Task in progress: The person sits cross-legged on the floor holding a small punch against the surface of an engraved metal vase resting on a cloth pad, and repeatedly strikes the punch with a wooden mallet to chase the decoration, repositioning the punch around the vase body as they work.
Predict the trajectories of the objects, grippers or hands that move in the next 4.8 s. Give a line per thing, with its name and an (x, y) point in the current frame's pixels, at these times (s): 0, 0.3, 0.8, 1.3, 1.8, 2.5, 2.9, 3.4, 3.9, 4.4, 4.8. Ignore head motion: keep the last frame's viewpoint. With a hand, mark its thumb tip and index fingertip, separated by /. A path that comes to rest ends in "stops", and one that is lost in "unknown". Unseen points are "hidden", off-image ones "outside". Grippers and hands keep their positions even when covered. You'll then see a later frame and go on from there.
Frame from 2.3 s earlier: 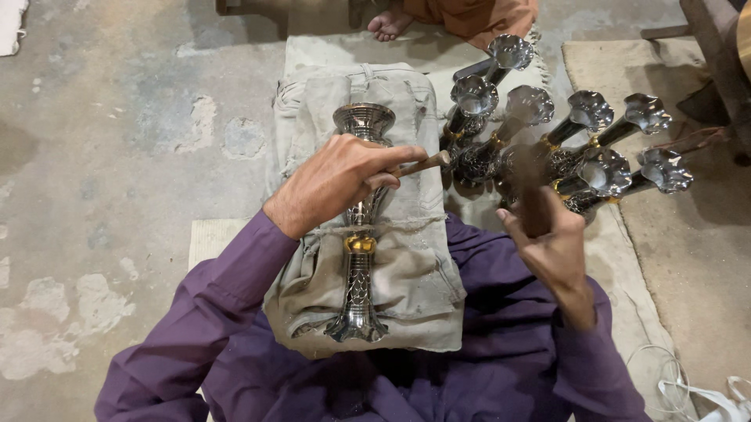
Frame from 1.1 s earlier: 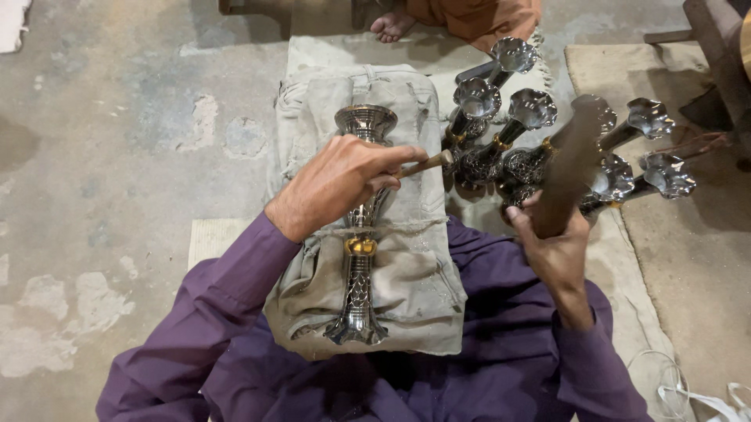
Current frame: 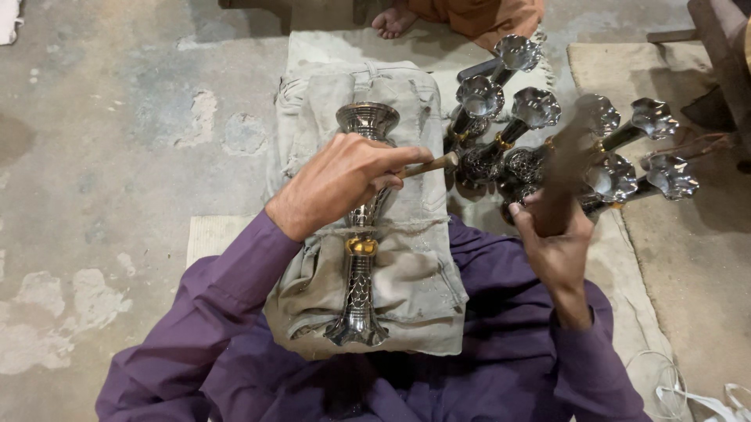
small metal punch: (427, 166) (427, 167) (428, 164) (424, 166) (424, 167) (424, 171) (418, 153) (423, 159) stops
wooden stick mallet: (566, 168) (567, 173) (531, 172) (495, 180) (498, 181) (503, 194) (585, 248) (559, 164) (515, 160) (528, 161) (538, 160)
left hand: (397, 181)/(433, 152) (398, 181)/(429, 152) (402, 185)/(433, 149) (401, 181)/(433, 152) (401, 182)/(429, 149) (395, 184)/(426, 163) (401, 179)/(423, 136) (400, 183)/(428, 144) (400, 181)/(421, 146) (401, 181)/(423, 146) (403, 179)/(433, 143)
right hand: (514, 207)/(530, 201) (510, 216)/(523, 208) (513, 221)/(537, 208) (515, 219)/(525, 196) (517, 222)/(524, 193) (515, 227)/(527, 199) (452, 278)/(460, 257) (511, 221)/(535, 198) (528, 211)/(542, 183) (524, 214)/(547, 183) (525, 222)/(557, 181)

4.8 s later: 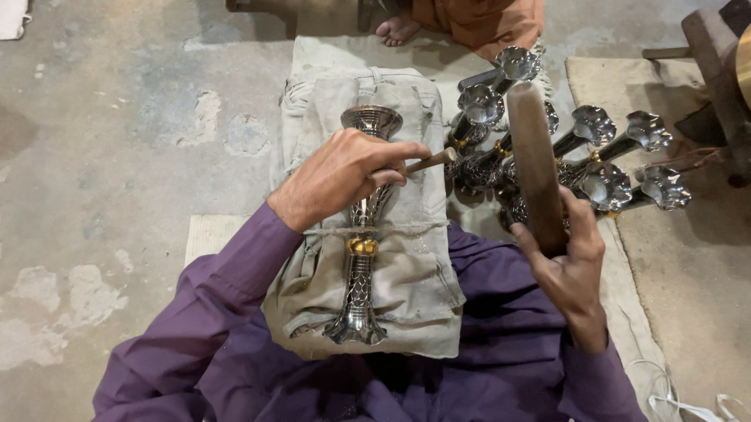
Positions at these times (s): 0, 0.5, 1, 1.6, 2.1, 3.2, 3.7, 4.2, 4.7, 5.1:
small metal punch: (427, 163) (425, 163) (426, 164) (430, 165) (430, 166) (429, 165) (431, 166) (432, 164) (433, 165) (406, 127)
wooden stick mallet: (536, 168) (502, 183) (502, 188) (534, 186) (562, 187) (579, 185) (572, 187) (577, 183) (561, 190) (527, 197)
left hand: (404, 183)/(434, 148) (404, 185)/(429, 152) (406, 184)/(433, 154) (405, 183)/(433, 155) (406, 183)/(433, 157) (404, 182)/(430, 154) (406, 183)/(432, 152) (407, 184)/(434, 151) (408, 182)/(437, 154) (398, 151)/(415, 112)
right hand: (522, 229)/(555, 189) (531, 223)/(546, 184) (530, 223)/(553, 180) (528, 223)/(546, 192) (524, 226)/(551, 188) (523, 230)/(546, 195) (523, 228)/(542, 206) (521, 230)/(544, 202) (524, 237)/(542, 214) (514, 255)/(532, 207)

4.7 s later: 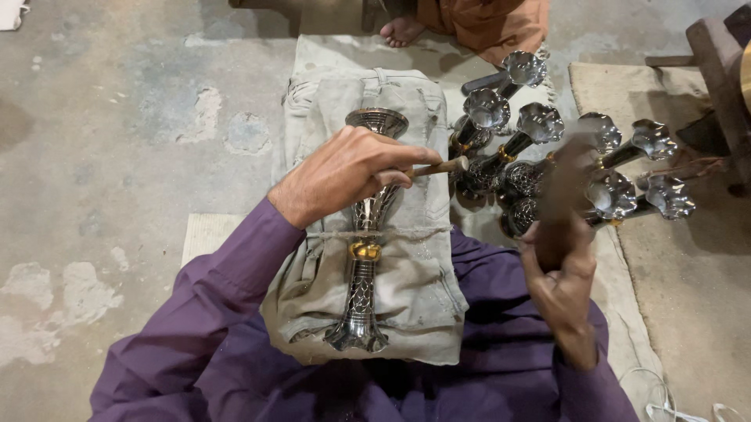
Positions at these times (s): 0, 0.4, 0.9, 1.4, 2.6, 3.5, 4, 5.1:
small metal punch: (437, 169) (411, 130) (400, 137) (400, 138) (404, 138) stops
wooden stick mallet: (564, 197) (530, 203) (520, 163) (516, 110) (512, 129) (576, 109) (559, 122) (578, 127)
left hand: (411, 185)/(441, 157) (402, 154)/(420, 115) (391, 167)/(399, 125) (391, 166)/(397, 126) (391, 167)/(400, 125) stops
right hand: (525, 242)/(545, 220) (515, 261)/(535, 214) (489, 238)/(503, 199) (558, 156)/(549, 108) (579, 158)/(565, 102) (565, 166)/(583, 112) (566, 163)/(575, 118) (563, 169)/(575, 128)

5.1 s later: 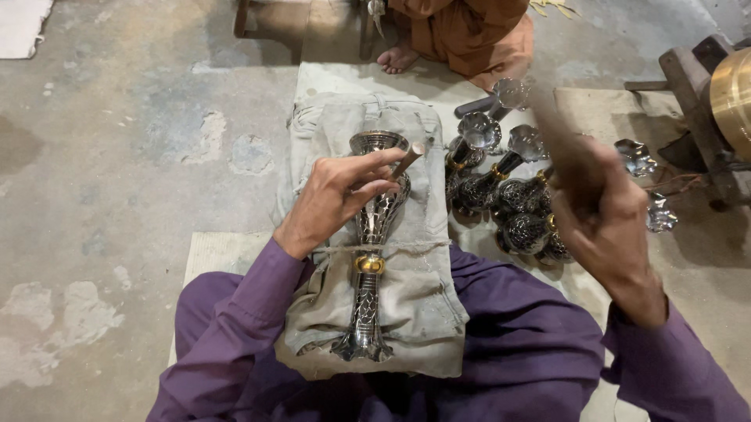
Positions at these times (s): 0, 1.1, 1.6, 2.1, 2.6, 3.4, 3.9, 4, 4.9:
small metal punch: (405, 162) (410, 169) (411, 190) (420, 193) (421, 192) (339, 157) (346, 274) (348, 275) (384, 145)
wooden stick mallet: (566, 147) (514, 186) (562, 267) (529, 185) (518, 192) (497, 201) (336, 387) (331, 390) (537, 245)
left hand: (390, 188)/(403, 149) (395, 194)/(412, 158) (396, 210)/(414, 174) (402, 215)/(423, 178) (400, 213)/(422, 178) (353, 182)/(353, 150) (363, 295)/(345, 261) (363, 295)/(345, 260) (376, 173)/(385, 131)
right hand: (554, 185)/(562, 147) (539, 214)/(547, 182) (448, 296)/(468, 277) (508, 244)/(534, 212) (517, 235)/(533, 197) (488, 264)/(495, 237) (400, 376)/(381, 339) (397, 375)/(377, 344) (432, 289)/(447, 279)

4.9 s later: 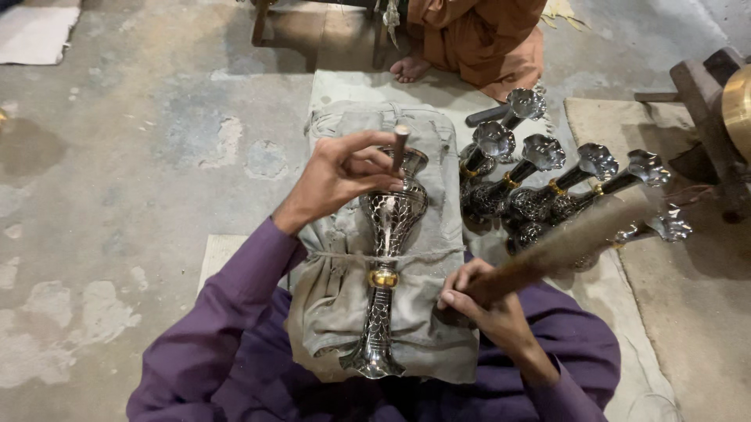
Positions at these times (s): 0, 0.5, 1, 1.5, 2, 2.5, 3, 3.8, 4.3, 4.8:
small metal punch: (399, 152) (416, 168) stops
wooden stick mallet: (549, 253) (525, 158) (526, 141) (550, 135) (544, 130) (564, 130) (566, 128) (568, 141) (588, 133) (550, 131)
left hand: (391, 179)/(400, 139) (401, 194)/(421, 156) stops
right hand: (444, 295)/(459, 286) (534, 222)/(555, 172) (575, 194)/(579, 134) (564, 197)/(583, 139) (568, 207)/(585, 146) (571, 201)/(591, 139) (573, 195)/(592, 140) (574, 198)/(568, 146) (579, 181)/(593, 142) (579, 181)/(586, 131)

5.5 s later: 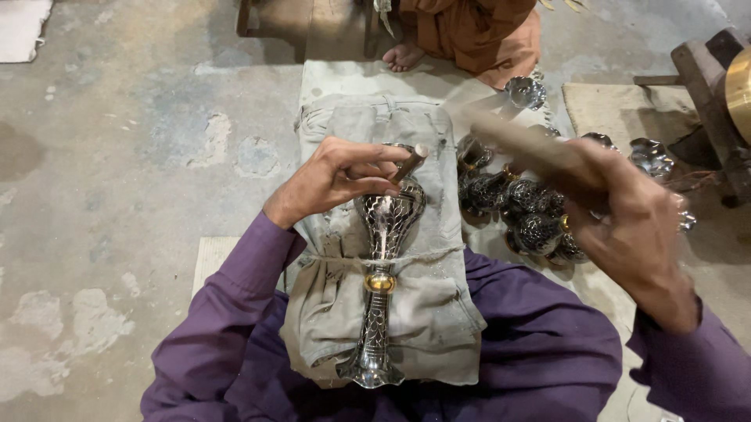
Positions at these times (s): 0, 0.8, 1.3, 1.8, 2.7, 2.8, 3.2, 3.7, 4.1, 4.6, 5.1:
small metal punch: (407, 166) (390, 149) (408, 152) (403, 153) (406, 153) (407, 152) (408, 154) (410, 154) (409, 153) (409, 152) (415, 152)
wooden stick mallet: (534, 156) (600, 158) (505, 124) (495, 139) (496, 95) (473, 125) (488, 99) (486, 147) (503, 115) (498, 104) (487, 144)
left hand: (391, 190)/(410, 152) (387, 179)/(393, 130) (397, 181)/(408, 140) (395, 179)/(403, 142) (395, 181)/(406, 142) stops
right hand: (572, 188)/(579, 146) (528, 242)/(540, 210) (518, 223)/(531, 177) (553, 182)/(550, 123) (528, 166)/(533, 105) (536, 165)/(525, 111) (521, 172)/(527, 113) (519, 205)/(519, 146) (539, 189)/(542, 127) (535, 181)/(534, 122) (543, 196)/(537, 139)

